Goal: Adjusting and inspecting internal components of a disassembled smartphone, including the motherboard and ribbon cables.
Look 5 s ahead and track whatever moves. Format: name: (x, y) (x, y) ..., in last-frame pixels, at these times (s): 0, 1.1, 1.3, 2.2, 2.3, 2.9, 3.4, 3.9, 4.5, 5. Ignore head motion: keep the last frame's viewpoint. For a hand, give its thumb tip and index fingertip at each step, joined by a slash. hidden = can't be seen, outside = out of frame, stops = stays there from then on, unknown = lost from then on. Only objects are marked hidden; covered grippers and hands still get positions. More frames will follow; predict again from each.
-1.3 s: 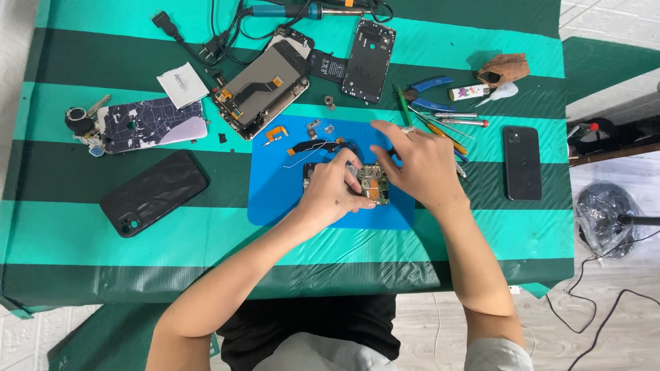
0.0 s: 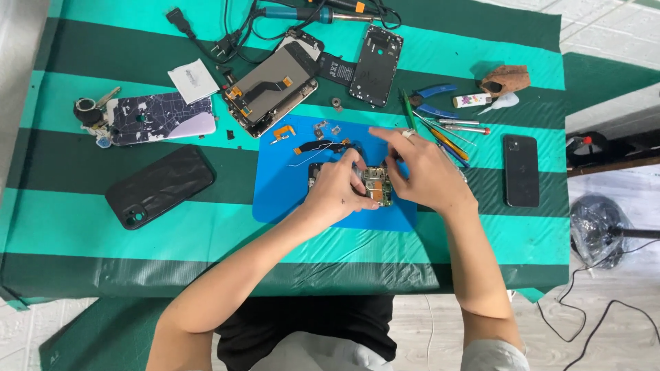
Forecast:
small dark precision screwdriver: (396, 157) (398, 156) (394, 156) (394, 159) (402, 156) (412, 148) (406, 154) (404, 155) (396, 162) (396, 162)
left hand: (374, 203)/(364, 172) (376, 207)/(368, 169) (373, 207)/(371, 167) (373, 204)/(372, 155) (375, 206)/(370, 159) (378, 203)/(371, 162) (376, 207)/(373, 171) (373, 208)/(371, 173) stops
right hand: (392, 159)/(368, 131) (386, 159)/(373, 125) (392, 167)/(366, 129) (382, 159)/(369, 132) (391, 152)/(379, 129) (404, 139)/(396, 122) (395, 147)/(384, 130) (394, 148)/(383, 131) (385, 151)/(376, 135) (396, 166)/(366, 136)

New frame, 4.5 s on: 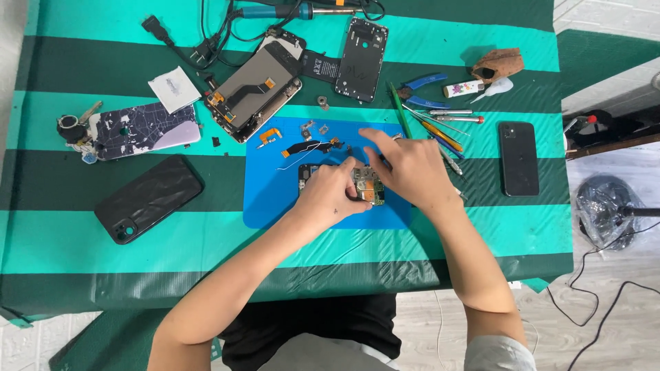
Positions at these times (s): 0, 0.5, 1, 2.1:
right hand: (373, 148)/(362, 132) (383, 163)/(351, 135) (378, 160)/(347, 134) (379, 164)/(355, 130)

